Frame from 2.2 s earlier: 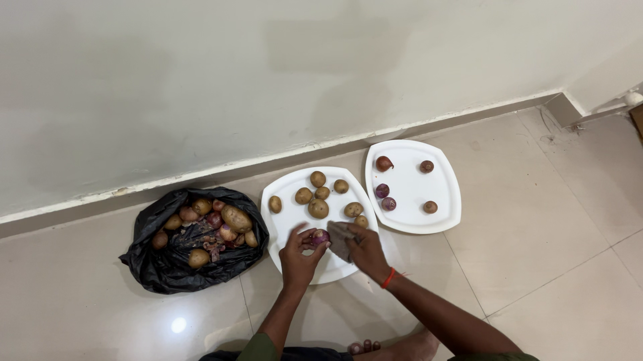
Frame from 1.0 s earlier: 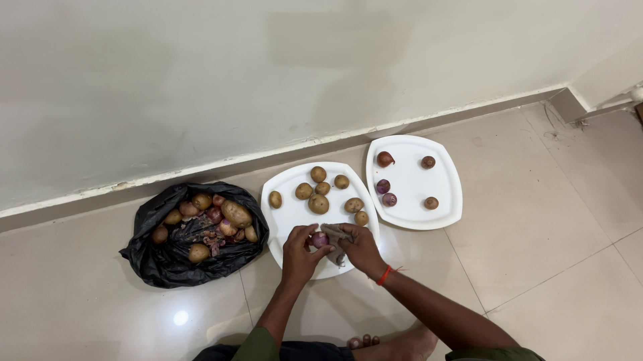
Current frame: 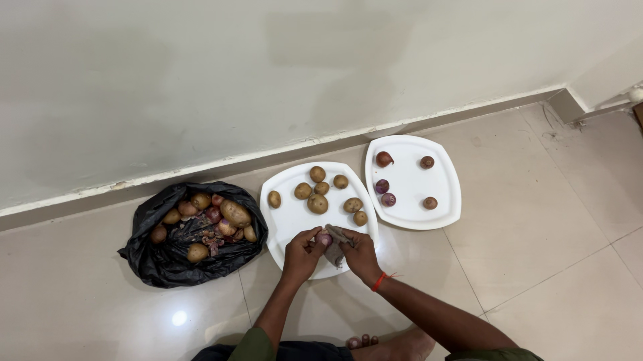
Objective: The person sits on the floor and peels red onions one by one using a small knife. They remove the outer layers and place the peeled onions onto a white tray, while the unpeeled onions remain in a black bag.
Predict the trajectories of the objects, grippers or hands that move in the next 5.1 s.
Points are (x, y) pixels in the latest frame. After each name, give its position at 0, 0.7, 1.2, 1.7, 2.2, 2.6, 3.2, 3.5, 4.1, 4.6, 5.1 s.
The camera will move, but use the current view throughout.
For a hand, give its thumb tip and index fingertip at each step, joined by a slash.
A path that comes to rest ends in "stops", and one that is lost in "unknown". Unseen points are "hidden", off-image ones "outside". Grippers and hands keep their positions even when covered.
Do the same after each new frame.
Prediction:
grey scouring pad: (337, 245) (333, 263) (365, 259) (424, 218) (325, 220) (336, 223) (316, 280) (344, 284) (340, 279) (348, 273) (351, 244)
small purple-red onion: (323, 240) (325, 238) (357, 251) (417, 200) (400, 161) stops
small red onion: (212, 214) (212, 214) (212, 214) (212, 214) (212, 214) (212, 214) (212, 214) (212, 214) (212, 214) (205, 219) (321, 233)
left hand: (327, 240)/(322, 228) (318, 237)/(319, 241) (325, 247)/(322, 239) (306, 236)/(305, 236) (288, 230)/(289, 231) (280, 226)/(283, 227) (272, 226)/(271, 227) (192, 228)/(189, 224) (214, 232)/(197, 211) (218, 218)/(202, 211) (321, 239)/(320, 224)
right hand: (340, 243)/(329, 229) (343, 269)/(330, 260) (370, 251)/(352, 244) (434, 219)/(433, 208) (332, 227)/(327, 222) (342, 235)/(330, 230) (323, 280)/(311, 279) (345, 275)/(336, 271) (344, 278)/(335, 272) (349, 267)/(342, 264) (355, 243)/(348, 233)

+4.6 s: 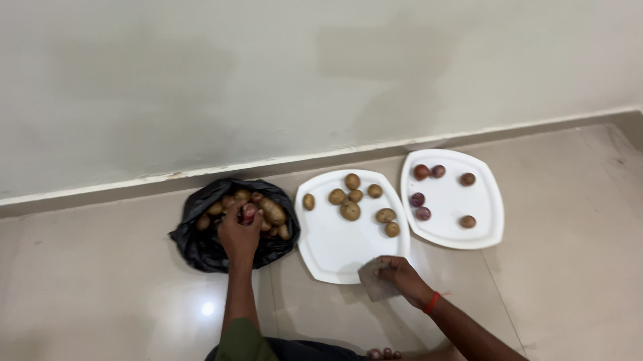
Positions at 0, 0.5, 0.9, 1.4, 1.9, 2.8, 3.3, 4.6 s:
grey scouring pad: (377, 281) (382, 251) (359, 250) (351, 257) (355, 259) (384, 247) (383, 249) (367, 248)
small red onion: (248, 212) (353, 237) (352, 243) (358, 241) (359, 243) (362, 248) (365, 250) (355, 247)
left hand: (259, 212)/(246, 204) (352, 242)/(353, 228) (361, 254)/(360, 234) (358, 254)/(360, 232) (361, 258)/(362, 235) (366, 259)/(360, 237) (368, 264)/(367, 239) (365, 260)/(360, 239)
right hand: (378, 275)/(371, 271) (386, 251)/(380, 240) (375, 261)/(361, 251) (369, 266)/(355, 260) (369, 269)/(356, 262) (390, 248)/(381, 232) (391, 254)/(377, 237) (377, 257)/(364, 243)

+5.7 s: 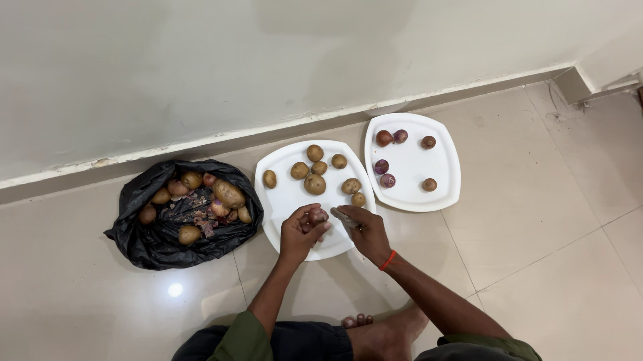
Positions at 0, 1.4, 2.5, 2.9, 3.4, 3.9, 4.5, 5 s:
grey scouring pad: (344, 219) (321, 227) (325, 223) (331, 240) (328, 218) (341, 211) (319, 212) (332, 216)
small red onion: (318, 217) (314, 229) (314, 216) (314, 212) (319, 226) (316, 204) (311, 203) (306, 203)
left hand: (327, 224)/(320, 207) (331, 232)/(322, 214) (319, 218)/(327, 216) (304, 209)/(312, 209) (318, 217)/(323, 209) (312, 206)/(316, 198) (318, 215)/(321, 205) (304, 208)/(306, 196)
right hand: (349, 223)/(340, 207) (339, 231)/(322, 221) (337, 231)/(324, 215) (337, 243)/(321, 230) (341, 225)/(326, 209) (352, 218)/(335, 195) (336, 215)/(314, 207) (346, 220)/(321, 212)

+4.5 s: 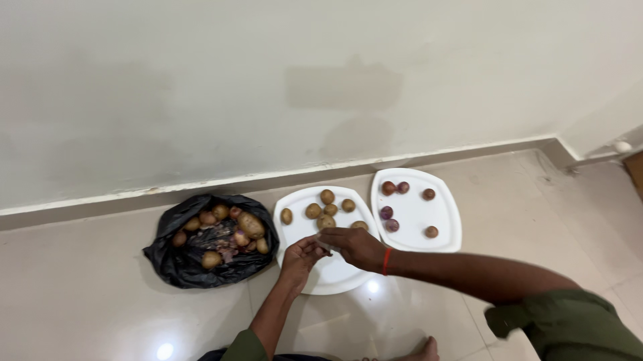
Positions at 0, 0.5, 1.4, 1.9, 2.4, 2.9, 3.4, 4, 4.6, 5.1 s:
grey scouring pad: (323, 242) (335, 246) (322, 241) (308, 232) (331, 232) (320, 231) (328, 236) (324, 249) (322, 234) (327, 241)
small red onion: (315, 236) (311, 235) (299, 220) (302, 226) (306, 232) (315, 240) (310, 230) (301, 226) (313, 239) (299, 227)
left hand: (322, 248)/(324, 238) (309, 239)/(311, 229) (291, 218)/(298, 213) (299, 227)/(308, 223) (303, 227)/(310, 221) (308, 232)/(317, 233) (304, 229)/(313, 223) (298, 226)/(300, 218) (312, 233)/(318, 228) (292, 221)/(301, 226)
right hand: (338, 245)/(319, 237) (348, 250)/(325, 242) (333, 244)/(312, 235) (324, 243)/(306, 233) (339, 229)/(327, 213) (329, 234)/(316, 219) (340, 241)/(323, 222) (337, 253)/(316, 237) (328, 239)/(314, 224) (336, 240)/(323, 225)

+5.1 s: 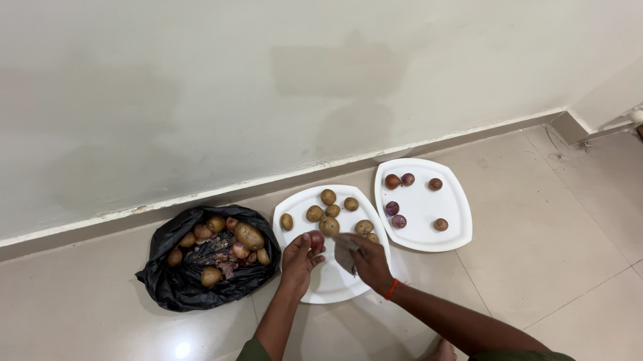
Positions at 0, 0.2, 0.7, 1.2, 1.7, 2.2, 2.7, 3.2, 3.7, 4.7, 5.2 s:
small red onion: (314, 241) (328, 246) (317, 243) (322, 244) (325, 246) (323, 245) (323, 248) (322, 246) (326, 247) (320, 244) (330, 249)
left hand: (307, 235)/(317, 239) (325, 243)/(331, 239) (327, 246)/(317, 241) (335, 252)/(323, 233) (334, 250)/(326, 237) (332, 251)/(323, 239) (334, 254)/(324, 238) (330, 250)/(319, 237) (335, 252)/(321, 244) (334, 252)/(322, 237) (337, 252)/(329, 236)

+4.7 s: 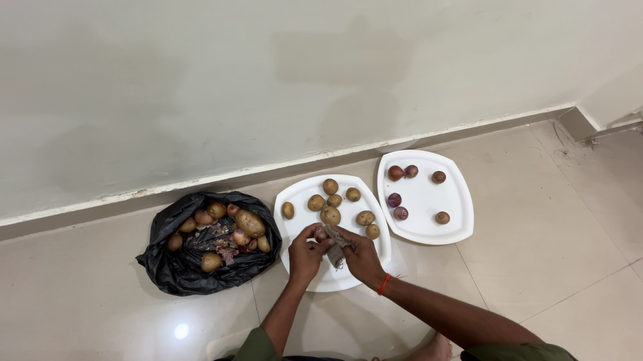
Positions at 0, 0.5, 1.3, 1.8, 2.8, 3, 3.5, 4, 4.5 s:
grey scouring pad: (336, 246) (342, 243) (336, 254) (341, 242) (332, 265) (334, 281) (362, 258) (346, 253) (317, 304)
small red onion: (321, 235) (331, 239) (315, 231) (328, 239) (365, 243) (365, 243) (342, 248) (322, 248) (308, 238)
left hand: (335, 243)/(323, 227) (338, 243)/(330, 226) (313, 226)/(321, 228) (332, 237)/(337, 233) (320, 240)/(321, 240) (319, 240)/(318, 242) (322, 248)/(322, 242) (330, 252)/(326, 237) (318, 235)/(315, 234)
right hand: (344, 246)/(332, 226) (346, 241)/(334, 226) (351, 256)/(331, 237) (350, 241)/(335, 225) (348, 268)/(323, 260) (347, 283)/(326, 279) (364, 253)/(364, 245) (349, 247)/(342, 242) (318, 301)/(309, 298)

